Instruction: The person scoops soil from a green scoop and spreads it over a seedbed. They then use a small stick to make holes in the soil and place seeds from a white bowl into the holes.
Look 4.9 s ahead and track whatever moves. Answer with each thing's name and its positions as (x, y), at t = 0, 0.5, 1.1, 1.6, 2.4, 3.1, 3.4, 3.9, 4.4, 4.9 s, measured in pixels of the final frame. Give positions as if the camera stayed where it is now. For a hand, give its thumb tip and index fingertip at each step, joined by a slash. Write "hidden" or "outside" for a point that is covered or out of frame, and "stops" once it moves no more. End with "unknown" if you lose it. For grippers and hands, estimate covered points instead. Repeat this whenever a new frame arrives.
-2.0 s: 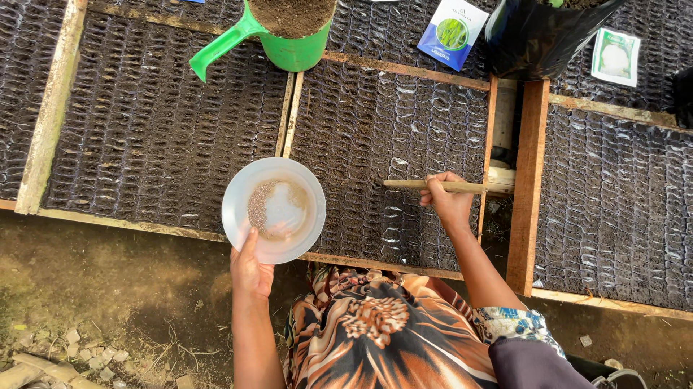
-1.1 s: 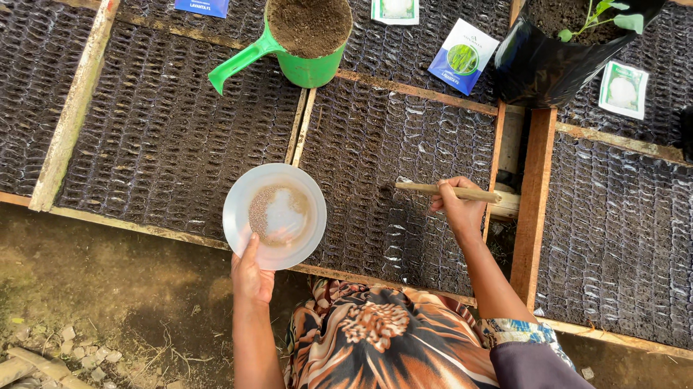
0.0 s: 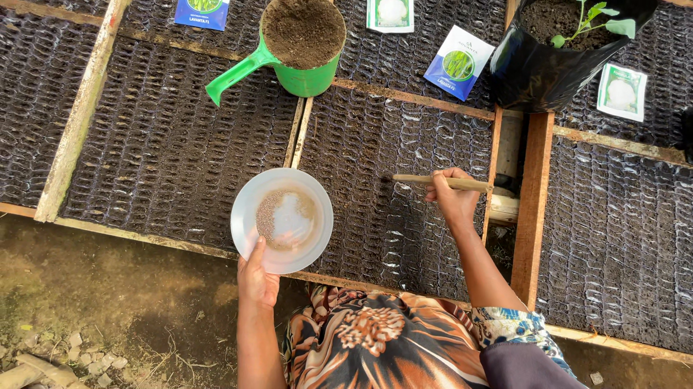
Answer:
white plastic bowl of seeds: (281, 220) (284, 220) (285, 218) (287, 216) (287, 217) (290, 217) stops
small wooden stick: (441, 182) (439, 179) (446, 170) (444, 164) (443, 147) (440, 139) (446, 139) (444, 136) (444, 126) (444, 117)
left hand: (259, 238)/(258, 235) (262, 240)/(262, 235) (263, 238)/(263, 232) (265, 233)/(263, 227) (264, 235)/(263, 230) (268, 232)/(267, 229) (267, 231)/(267, 227) (272, 226)/(270, 223) (273, 227)/(271, 224) (272, 230)/(263, 220)
right hand: (435, 172)/(433, 178) (434, 170)/(432, 177) (441, 160)/(439, 166) (438, 156)/(436, 162) (438, 138)/(437, 143) (435, 130)/(432, 135) (440, 129)/(438, 134) (438, 126)/(436, 131) (438, 116)/(435, 123) (438, 108)/(436, 114)

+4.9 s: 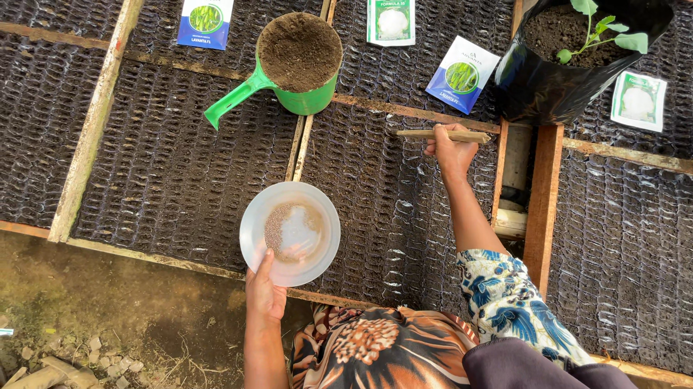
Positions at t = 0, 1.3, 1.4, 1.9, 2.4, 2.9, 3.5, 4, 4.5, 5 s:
small wooden stick: (444, 135) (444, 120) (450, 119) (463, 122) (464, 122) (468, 125) (471, 130) (474, 139) (473, 144) (471, 154)
right hand: (438, 126)/(436, 132) (439, 109)/(438, 116) (443, 113)/(441, 118) (459, 114)/(457, 120) (459, 116)/(457, 121) (463, 120)/(461, 125) (467, 126)/(464, 129) (471, 134)/(468, 137) (469, 141)/(465, 144) (465, 147)/(462, 153)

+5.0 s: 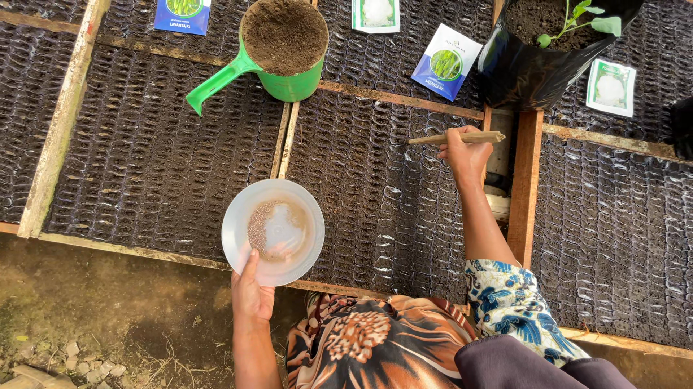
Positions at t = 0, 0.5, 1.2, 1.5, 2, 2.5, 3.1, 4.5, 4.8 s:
white plastic bowl of seeds: (273, 232) (272, 237) (276, 240) (277, 245) (275, 250) stops
small wooden stick: (456, 138) (452, 150) (457, 159) (446, 165) (450, 174) (445, 173) (447, 177) (447, 201) (440, 205)
left hand: (256, 253)/(247, 241) (254, 258)/(245, 246) (254, 260)/(254, 252) (255, 263)/(255, 256) (252, 270)/(252, 262) (253, 271)/(252, 264) (252, 271)/(251, 264) (254, 275)/(254, 266) (253, 277)/(252, 269)
right hand: (451, 132)/(448, 138) (447, 142)/(445, 149) (451, 153)/(448, 158) (439, 157)/(437, 161) (444, 166)/(441, 169) (437, 165)/(436, 168) (440, 171)/(437, 174) (441, 193)/(437, 197) (434, 196)/(431, 200)

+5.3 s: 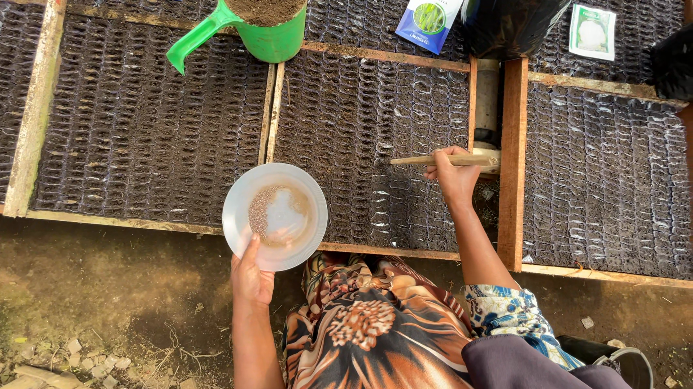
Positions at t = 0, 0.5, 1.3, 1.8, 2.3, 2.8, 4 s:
white plastic bowl of seeds: (275, 216) (276, 218) (280, 218) (280, 219) (283, 219) (287, 224) (286, 232)
small wooden stick: (441, 160) (447, 166) (440, 180) (447, 187) (436, 195) (435, 199) (436, 214)
left hand: (252, 238)/(250, 232) (253, 238)/(251, 232) (257, 237)/(254, 233) (258, 240)/(255, 234) (259, 240)/(256, 233) (265, 243)/(262, 236) (263, 250)/(261, 242)
right hand: (435, 152)/(432, 156) (440, 157)/(437, 161) (432, 173)/(429, 176) (439, 178)/(436, 182) (428, 187)/(426, 191) (427, 190)/(425, 194) (428, 205)/(425, 211)

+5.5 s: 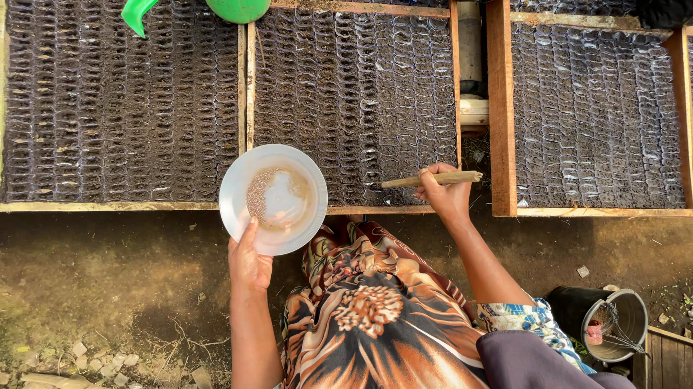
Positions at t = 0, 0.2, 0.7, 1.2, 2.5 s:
white plastic bowl of seeds: (273, 200) (273, 201) (277, 201) (274, 203) (297, 186)
small wooden stick: (432, 179) (440, 184) (442, 189) (436, 197) (454, 194)
left hand: (251, 220)/(248, 214) (250, 222)/(249, 216) (254, 220)/(252, 216) (251, 224)/(248, 217) (274, 205)/(272, 198)
right hand: (422, 174)/(419, 179) (429, 177)/(426, 182) (432, 183)/(428, 188) (425, 190)/(422, 194) (443, 187)/(441, 191)

